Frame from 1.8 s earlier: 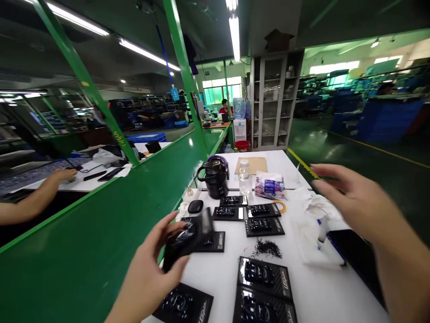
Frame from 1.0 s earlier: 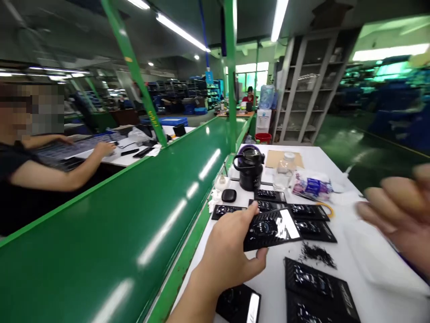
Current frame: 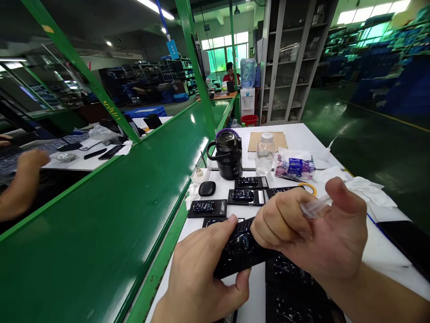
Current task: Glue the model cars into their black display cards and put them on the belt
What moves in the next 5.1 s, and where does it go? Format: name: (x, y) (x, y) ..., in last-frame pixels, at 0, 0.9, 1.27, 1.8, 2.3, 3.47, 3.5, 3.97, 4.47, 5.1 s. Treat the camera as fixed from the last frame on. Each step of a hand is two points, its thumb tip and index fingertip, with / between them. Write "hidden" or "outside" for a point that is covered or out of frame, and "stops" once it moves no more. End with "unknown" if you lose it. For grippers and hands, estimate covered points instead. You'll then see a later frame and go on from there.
black display card with model car: (242, 246) (242, 246) (241, 247) (239, 246) (239, 245) (223, 262) (223, 262) (224, 266) stops
clear glue syringe: (312, 209) (308, 207) (304, 208) (301, 207) (298, 209) (363, 213) stops
left hand: (237, 260)/(237, 219) (235, 260)/(237, 221) (234, 259)/(236, 222) (234, 258)/(236, 222) (234, 258)/(236, 222) (209, 278)/(225, 243) (210, 278)/(225, 244) (195, 283)/(206, 264) (215, 292)/(222, 281) outside
right hand: (330, 167)/(317, 236) (329, 166)/(314, 237) (326, 167)/(313, 236) (331, 165)/(312, 233) (328, 169)/(310, 236) (372, 206)/(393, 191) (349, 214)/(360, 206) (274, 238)/(273, 247) (277, 235)/(273, 239) outside

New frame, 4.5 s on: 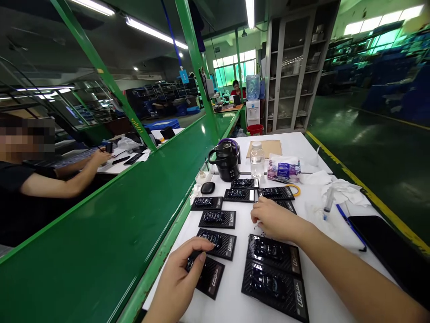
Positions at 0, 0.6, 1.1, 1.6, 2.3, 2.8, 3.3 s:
tiny thin black part: hidden hidden hidden (195, 302) (204, 314) (206, 315) (207, 317)
left hand: (204, 251)/(210, 248) (211, 291)/(225, 277) unknown
right hand: (260, 223)/(256, 226) (217, 293)/(200, 306) unknown

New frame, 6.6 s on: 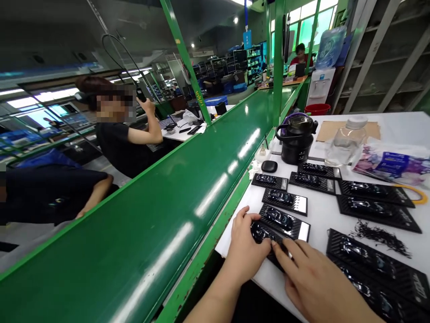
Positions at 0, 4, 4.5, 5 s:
black display card with model car: (270, 240) (178, 214) (140, 215) (140, 215)
left hand: (262, 244)/(261, 222) (177, 223)/(169, 203) (204, 193)/(202, 182) (259, 183)/(268, 169)
right hand: (293, 275)/(271, 246) (332, 248)/(315, 242) unknown

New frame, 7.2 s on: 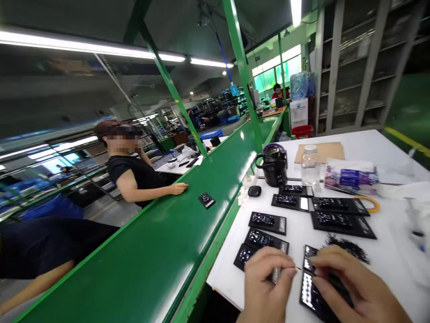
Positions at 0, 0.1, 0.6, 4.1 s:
black display card with model car: (246, 257) (246, 257) (246, 257) (246, 271)
tiny thin black part: (298, 268) (301, 269) (307, 271) hidden
left hand: (299, 273)/(299, 273) (295, 270)/(302, 272) (298, 270)/(309, 274) (227, 272)/(232, 276)

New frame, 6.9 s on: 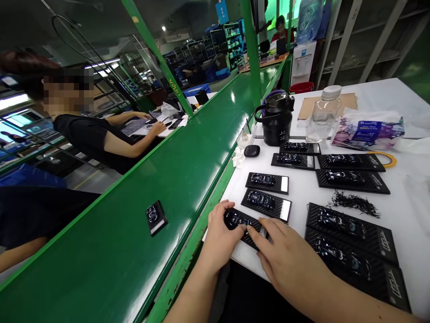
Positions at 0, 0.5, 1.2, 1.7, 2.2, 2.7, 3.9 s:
left hand: (240, 226)/(234, 206) (240, 222)/(234, 203) (241, 218)/(231, 200) (239, 220)/(233, 200) (240, 223)/(233, 197) (240, 220)/(231, 199) (235, 243)/(229, 196)
right hand: (264, 248)/(247, 229) (262, 248)/(247, 227) (262, 250)/(248, 226) (263, 250)/(247, 227) (262, 249)/(247, 229) (260, 248)/(247, 226) (271, 255)/(259, 232)

